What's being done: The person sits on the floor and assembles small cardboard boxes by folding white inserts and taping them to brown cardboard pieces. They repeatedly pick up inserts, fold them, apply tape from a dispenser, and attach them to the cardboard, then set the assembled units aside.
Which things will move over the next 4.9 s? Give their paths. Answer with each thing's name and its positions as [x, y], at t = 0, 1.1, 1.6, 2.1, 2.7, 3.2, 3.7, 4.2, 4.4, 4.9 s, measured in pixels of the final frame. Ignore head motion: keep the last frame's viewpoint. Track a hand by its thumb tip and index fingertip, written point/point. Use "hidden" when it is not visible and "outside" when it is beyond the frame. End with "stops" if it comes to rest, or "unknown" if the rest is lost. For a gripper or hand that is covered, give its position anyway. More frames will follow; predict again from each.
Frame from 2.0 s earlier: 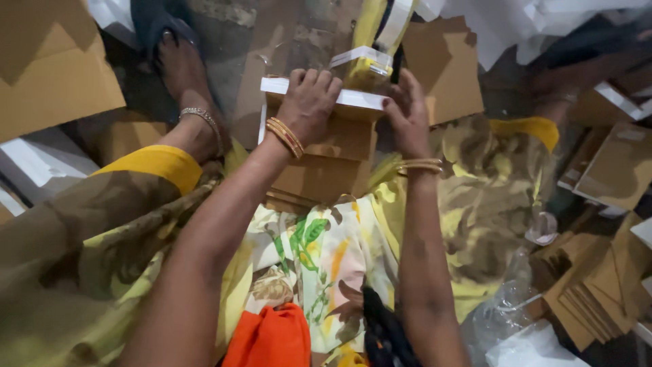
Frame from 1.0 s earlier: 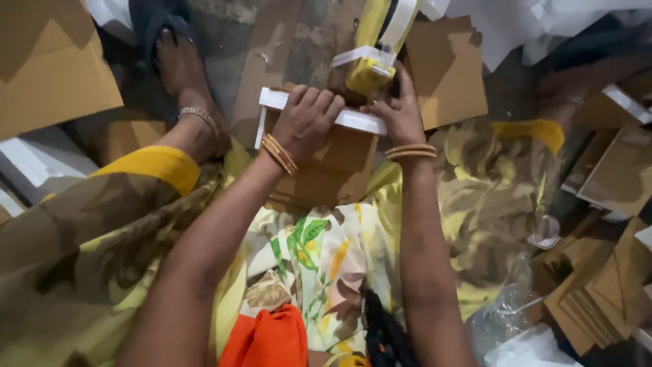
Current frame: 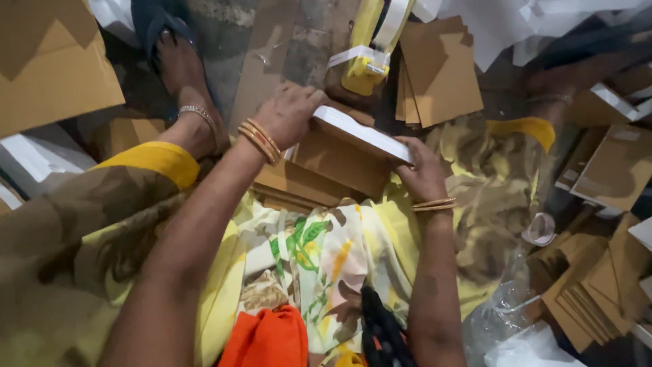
brown cardboard box with white folded sides: [348, 153] [379, 148] [382, 142] [376, 142] [371, 161] [366, 163] [367, 159] [424, 108] [371, 112] [322, 133]
left hand: [307, 116]/[323, 104] [335, 119]/[346, 101] [355, 129]/[346, 104] [334, 128]/[346, 103] [330, 141]/[339, 125] [326, 139]/[339, 125] [326, 141]/[334, 124] [383, 136]/[376, 84] [357, 116]/[374, 84] [325, 124]/[334, 107]
right hand: [395, 168]/[395, 139] [343, 143]/[341, 138] [340, 142]/[337, 137] [374, 95]/[393, 66] [358, 119]/[381, 71] [357, 130]/[381, 86] [358, 148]/[370, 117] [427, 134]/[445, 121] [368, 148]/[368, 136] [363, 157]/[367, 147]

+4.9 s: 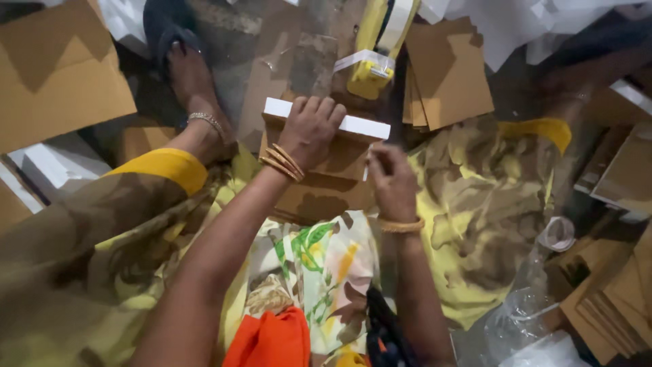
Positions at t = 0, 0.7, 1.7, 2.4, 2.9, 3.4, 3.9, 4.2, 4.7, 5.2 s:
brown cardboard box with white folded sides: [326, 137] [323, 137] [318, 130] [317, 123] [316, 121] [318, 124] [317, 125] [323, 144] [322, 144] [358, 149]
left hand: [329, 127]/[338, 110] [309, 99]/[302, 82] [325, 105]/[304, 88] [326, 115]/[333, 96] [326, 107]/[331, 95] [326, 118]/[330, 99] [326, 113]/[332, 99] [333, 137]/[342, 122] [329, 141]/[341, 122] [310, 119]/[326, 105]
right hand: [367, 159]/[370, 149] [366, 140]/[372, 120] [358, 128]/[367, 108] [392, 56]/[390, 60] [354, 146]/[354, 141] [362, 136]/[370, 116] [364, 92]/[381, 57] [365, 130]/[377, 96] [375, 138]/[383, 117] [414, 158]/[406, 133]

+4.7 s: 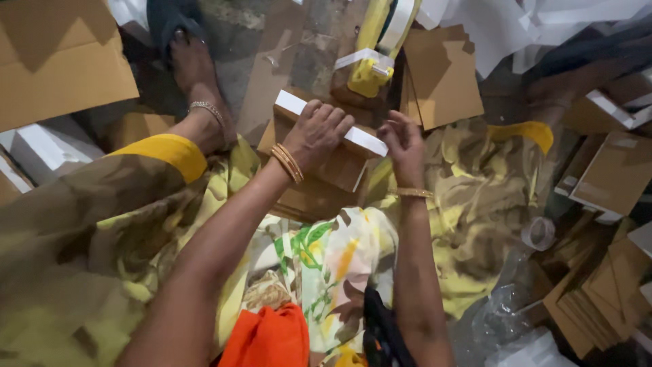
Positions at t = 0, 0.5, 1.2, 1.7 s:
brown cardboard box with white folded sides: [328, 141] [362, 147] [381, 139] [387, 141]
left hand: [335, 138]/[347, 119] [317, 115]/[334, 101] [338, 113]/[352, 101] [361, 126]/[356, 105]
right hand: [378, 137]/[387, 118] [416, 158]/[409, 133] [360, 130]/[360, 125] [350, 139]/[346, 142]

